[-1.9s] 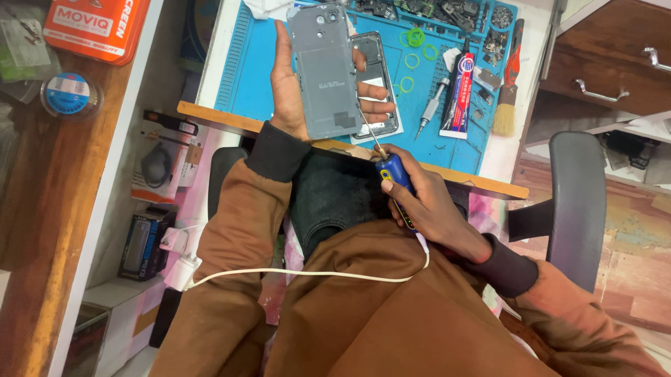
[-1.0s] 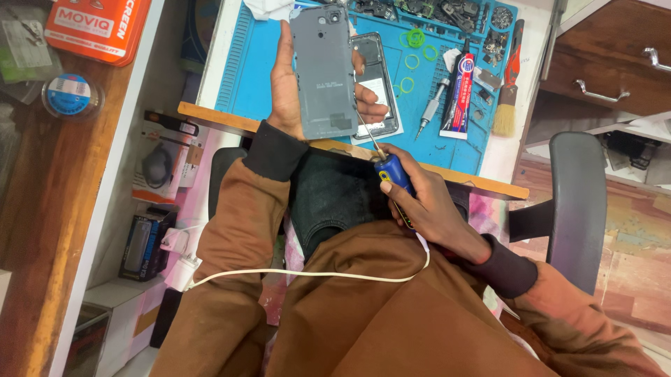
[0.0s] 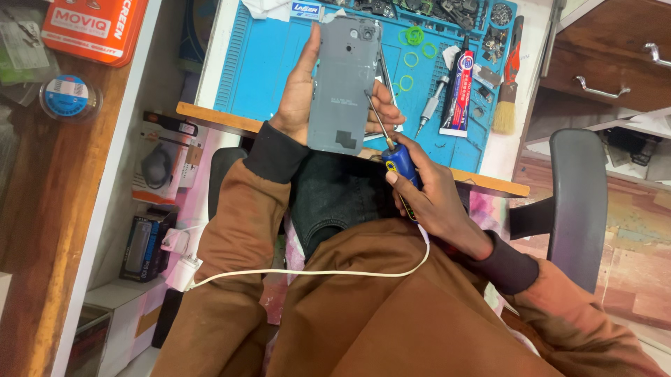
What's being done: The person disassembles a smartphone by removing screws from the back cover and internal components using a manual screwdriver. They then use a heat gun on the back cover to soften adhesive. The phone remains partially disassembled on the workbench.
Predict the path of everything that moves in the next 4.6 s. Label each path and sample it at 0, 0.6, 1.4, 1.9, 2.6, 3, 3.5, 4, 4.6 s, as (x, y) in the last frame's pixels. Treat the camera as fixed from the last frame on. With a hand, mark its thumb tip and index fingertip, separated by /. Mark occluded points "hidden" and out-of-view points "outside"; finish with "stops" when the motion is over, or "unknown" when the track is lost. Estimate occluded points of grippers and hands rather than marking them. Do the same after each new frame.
gray smartphone back cover: (344, 85) (339, 83) (339, 81) (354, 83) (355, 84) (357, 88) (352, 85) (340, 84) (334, 90)
blue corded electric rotary tool: (403, 176) (401, 177) (404, 174) (414, 161) (418, 160) (429, 156) (425, 160) (423, 157) (429, 157)
left hand: (305, 30)/(383, 91) (303, 28)/(380, 67) (298, 23)/(378, 90) (317, 35)/(400, 52) (323, 38)/(400, 51) (329, 41)/(395, 46) (324, 49)/(394, 39) (315, 56)/(395, 24) (318, 35)/(398, 40)
right hand: (389, 174)/(389, 138) (387, 176)/(384, 140) (390, 175)/(388, 137) (399, 161)/(402, 121) (402, 158)/(405, 118) (416, 149)/(420, 109) (412, 156)/(409, 116) stops

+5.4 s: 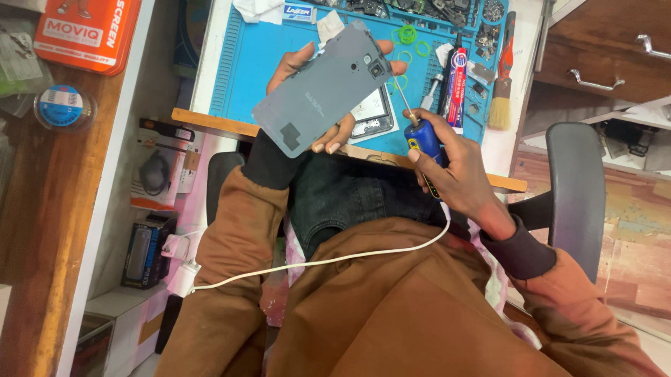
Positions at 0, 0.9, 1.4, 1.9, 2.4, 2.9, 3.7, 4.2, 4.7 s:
gray smartphone back cover: (323, 90) (321, 86) (342, 114) (424, 87) (315, 70) (303, 58) (309, 60) stops
blue corded electric rotary tool: (428, 153) (426, 156) (450, 147) (466, 147) (418, 173) (414, 174) (414, 170) (411, 174) (416, 170)
left hand: (302, 42)/(386, 45) (299, 41)/(384, 40) (339, 77)/(403, 79) (415, 140)/(422, 86) (348, 58)/(383, 32) (349, 53)/(375, 21) (355, 56)/(382, 33) (357, 57)/(391, 41) (356, 59)/(383, 36)
right hand: (410, 151)/(409, 114) (410, 154)/(408, 116) (439, 132)/(442, 99) (456, 130)/(466, 101) (405, 170)/(393, 129) (394, 171)/(386, 136) (395, 168)/(389, 135) (393, 172)/(386, 138) (396, 167)/(390, 133)

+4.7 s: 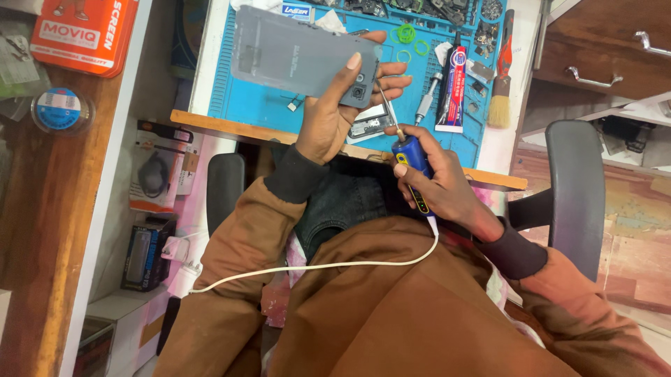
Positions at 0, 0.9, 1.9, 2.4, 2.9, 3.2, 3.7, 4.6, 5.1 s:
gray smartphone back cover: (305, 59) (307, 62) (307, 68) (308, 69) (308, 70) (308, 72) stops
left hand: (352, 60)/(379, 37) (355, 58)/(378, 30) (355, 59)/(377, 31) (352, 57)/(372, 27) (353, 56)/(373, 27) (350, 57)/(368, 26) (346, 59)/(360, 25) stops

